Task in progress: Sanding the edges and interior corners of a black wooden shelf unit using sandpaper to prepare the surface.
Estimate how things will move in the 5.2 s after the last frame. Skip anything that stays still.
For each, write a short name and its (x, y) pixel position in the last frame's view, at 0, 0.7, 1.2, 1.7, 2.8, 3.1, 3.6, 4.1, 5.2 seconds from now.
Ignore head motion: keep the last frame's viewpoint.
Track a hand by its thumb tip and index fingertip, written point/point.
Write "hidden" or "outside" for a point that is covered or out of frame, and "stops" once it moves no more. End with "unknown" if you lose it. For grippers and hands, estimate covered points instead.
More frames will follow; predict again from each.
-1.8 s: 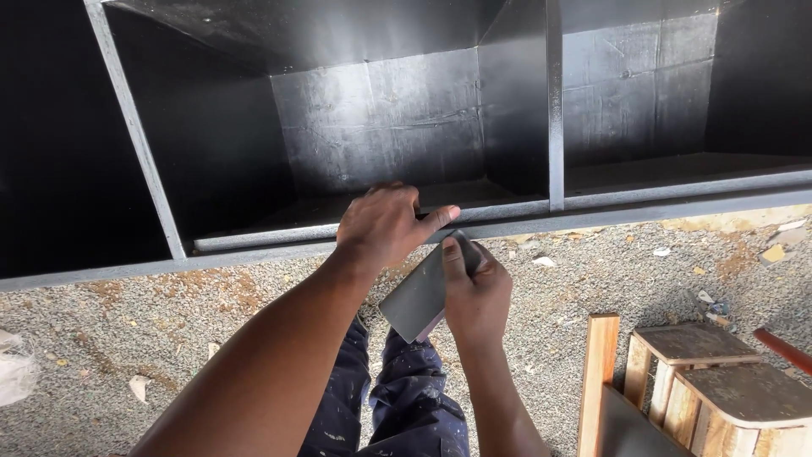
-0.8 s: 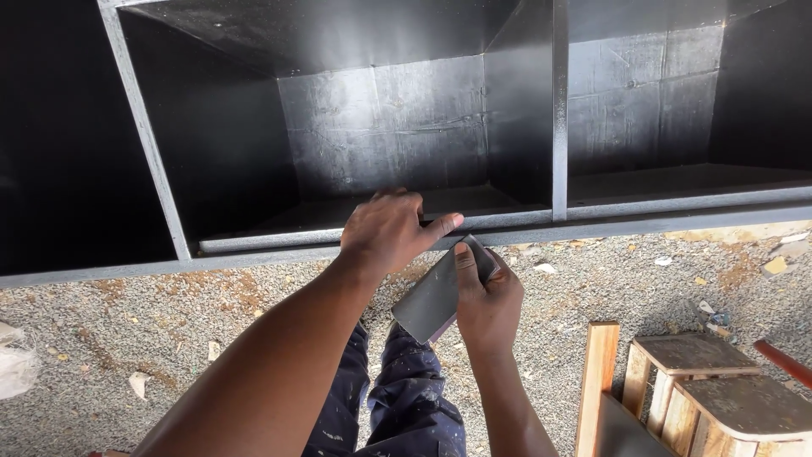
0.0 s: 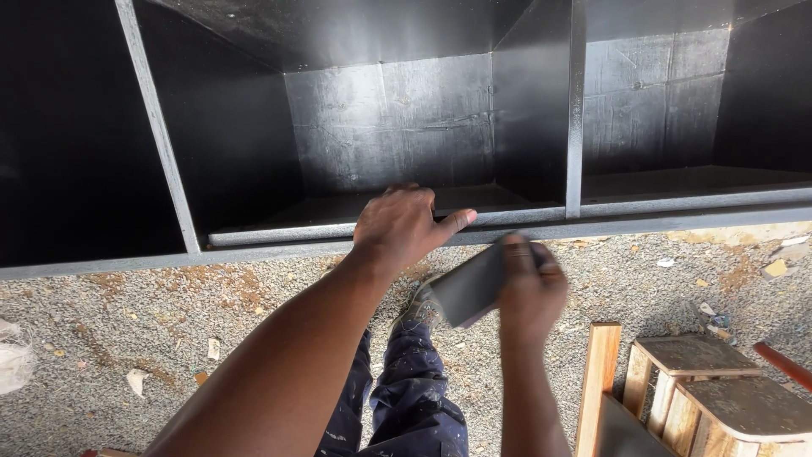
folded gray sandpaper: (480, 282) (464, 280) (492, 268) (510, 271) (465, 294) (453, 305) (636, 219) (589, 203) (573, 200)
left hand: (472, 208)/(427, 222) (470, 209)/(426, 217) (470, 209)/(427, 219) (471, 208)/(427, 219) (463, 202)/(429, 220) (469, 207)/(430, 220) (474, 213)/(435, 208) (500, 191)/(497, 202) (571, 214)/(557, 198)
right hand: (516, 236)/(509, 251) (506, 244)/(498, 250) (545, 238)/(536, 252) (557, 235)/(548, 249) (491, 236)/(485, 246) (461, 251)/(462, 274) (628, 215)/(641, 193) (541, 237)/(531, 209) (641, 165)/(629, 152)

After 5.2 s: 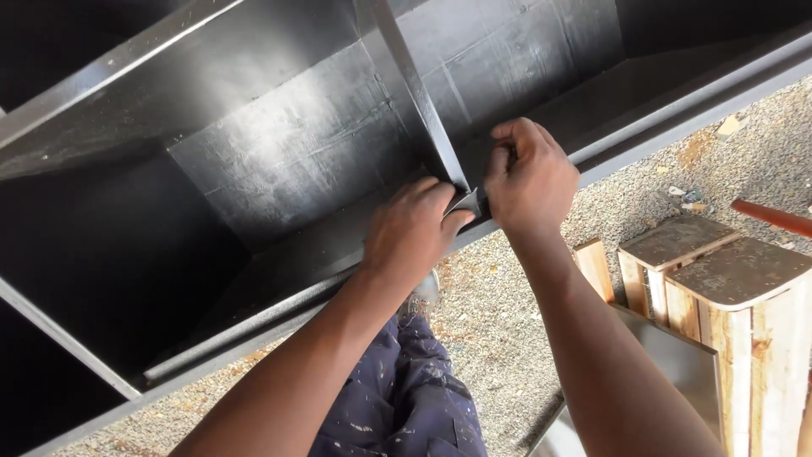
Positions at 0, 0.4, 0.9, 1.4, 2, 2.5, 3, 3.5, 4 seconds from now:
folded gray sandpaper: (464, 203) (442, 214) (451, 206) (434, 226) (374, 258) (381, 249) (366, 250) (376, 248) (392, 244)
left hand: (468, 219)/(449, 207) (454, 229)/(429, 208) (468, 221)/(443, 212) (444, 239)/(421, 225) (394, 258)/(367, 261) (397, 248)/(371, 258) (387, 260)/(357, 254) (398, 252)/(366, 262) (412, 248)/(384, 261)

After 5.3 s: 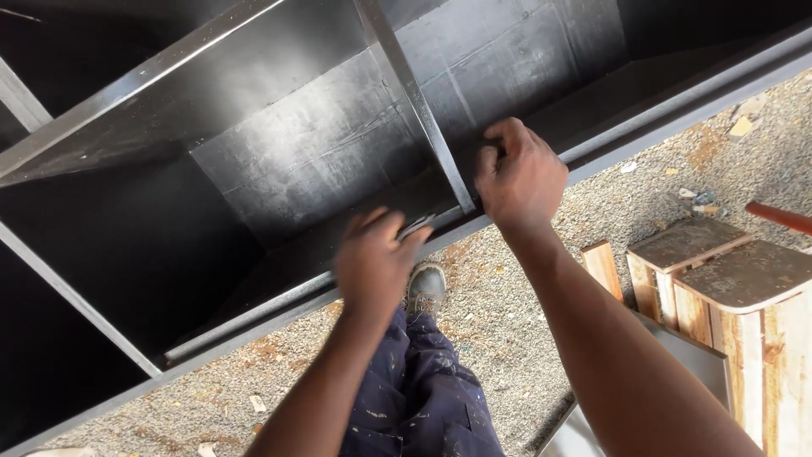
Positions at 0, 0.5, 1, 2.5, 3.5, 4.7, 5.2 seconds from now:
folded gray sandpaper: (415, 227) (410, 225) (396, 231) (250, 229) (384, 223) (299, 276) (272, 282)
left hand: (433, 236)/(404, 238) (424, 232)/(400, 241) (410, 241)/(383, 250) (224, 232)/(251, 252) (317, 271)/(311, 261) (159, 328)/(162, 312) (113, 409)/(163, 363)
right hand: (496, 150)/(492, 140) (497, 147)/(494, 137) (494, 149)/(488, 140) (355, 235)/(345, 186) (402, 231)/(387, 213) (289, 300)/(298, 257) (269, 307)/(281, 278)

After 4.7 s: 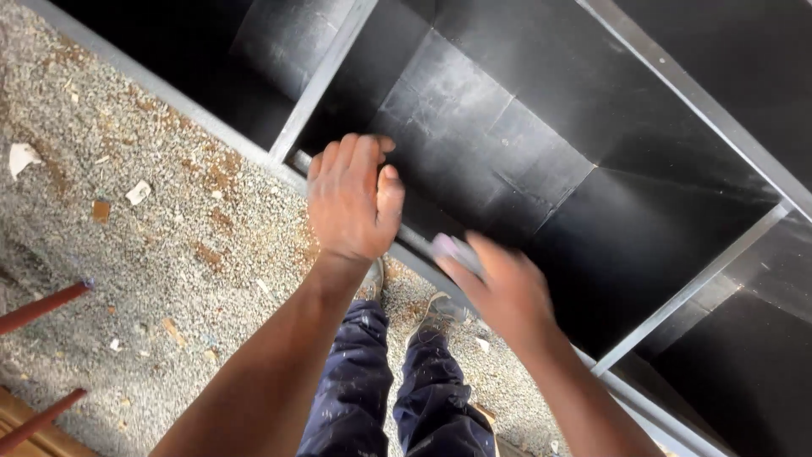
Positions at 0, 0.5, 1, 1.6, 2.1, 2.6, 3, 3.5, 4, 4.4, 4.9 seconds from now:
folded gray sandpaper: (457, 254) (452, 239) (427, 227) (323, 144) (323, 153) (369, 184) (458, 252) (438, 214) (473, 237) (383, 193) (366, 193)
left hand: (393, 171)/(392, 154) (202, 126)/(261, 140) (204, 119)/(242, 134) (217, 133)/(243, 137) (212, 125)/(235, 132) (199, 117)/(242, 129) (200, 116)/(250, 132) (205, 110)/(254, 128) (206, 121)/(243, 128) (218, 102)/(281, 188) (411, 21)/(396, 90)
right hand: (436, 261)/(463, 237) (430, 252)/(448, 239) (402, 238)/(442, 218) (302, 156)/(323, 132) (311, 158)/(330, 164) (351, 192)/(368, 188) (438, 258)/(460, 238) (417, 234)/(458, 197) (470, 265)/(483, 264) (324, 196)/(342, 152) (310, 180)/(329, 164)

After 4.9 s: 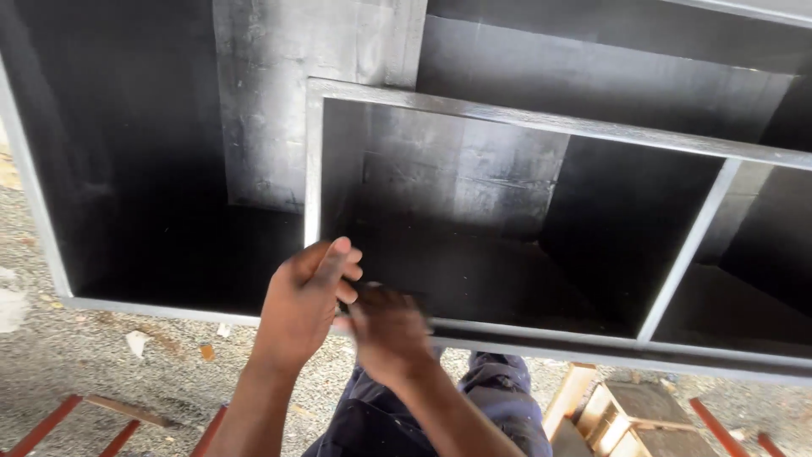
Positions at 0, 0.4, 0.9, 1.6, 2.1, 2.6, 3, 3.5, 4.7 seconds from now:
folded gray sandpaper: (381, 305) (467, 314) (581, 318) (447, 314) (442, 316) (556, 305) (518, 311) (365, 274) (342, 270)
left hand: (345, 241)/(361, 261) (329, 218)/(345, 229) (424, 318)/(400, 323) (405, 294)/(385, 307) (407, 306)/(396, 309) (400, 292)/(379, 300) (388, 283)/(382, 283) (269, 299)/(284, 326) (286, 258)/(295, 263)
right hand: (337, 323)/(344, 297) (442, 325)/(424, 296) (556, 322)/(540, 318) (429, 336)/(457, 313) (440, 338)/(453, 321) (569, 310)/(572, 311) (535, 318)/(538, 315) (383, 280)/(386, 254) (344, 275)/(347, 247)

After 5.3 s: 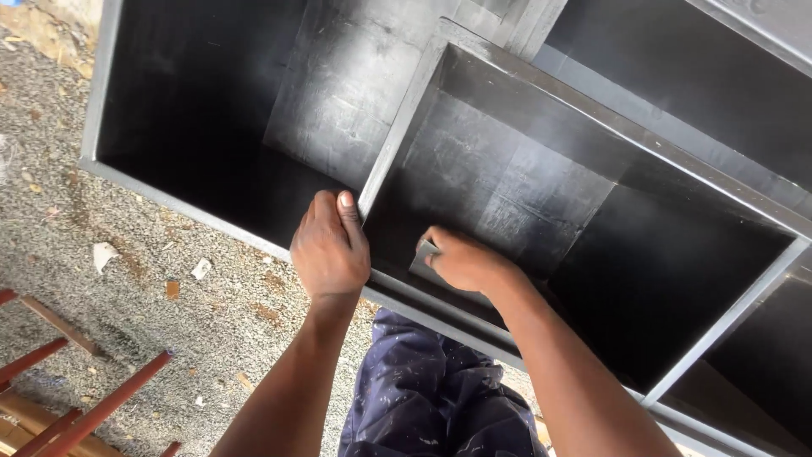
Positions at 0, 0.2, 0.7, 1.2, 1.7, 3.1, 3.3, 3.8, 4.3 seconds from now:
folded gray sandpaper: (424, 260) (414, 255) (390, 241) (376, 237) (422, 259) (448, 260) (493, 291) (541, 318) (564, 329)
left hand: (343, 198)/(344, 212) (342, 200)/(340, 214) (341, 198)/(341, 211) (345, 201)/(343, 207) (341, 198)/(340, 206) (415, 235)/(412, 230) (429, 247)/(403, 273) (427, 234)/(404, 263) (434, 236)/(409, 270)
right hand: (434, 259)/(429, 247) (374, 237)/(380, 213) (398, 245)/(405, 229) (394, 245)/(391, 227) (437, 267)/(431, 243) (442, 265)/(448, 276) (488, 298)/(498, 300) (547, 341)/(546, 332) (524, 319)/(531, 316)

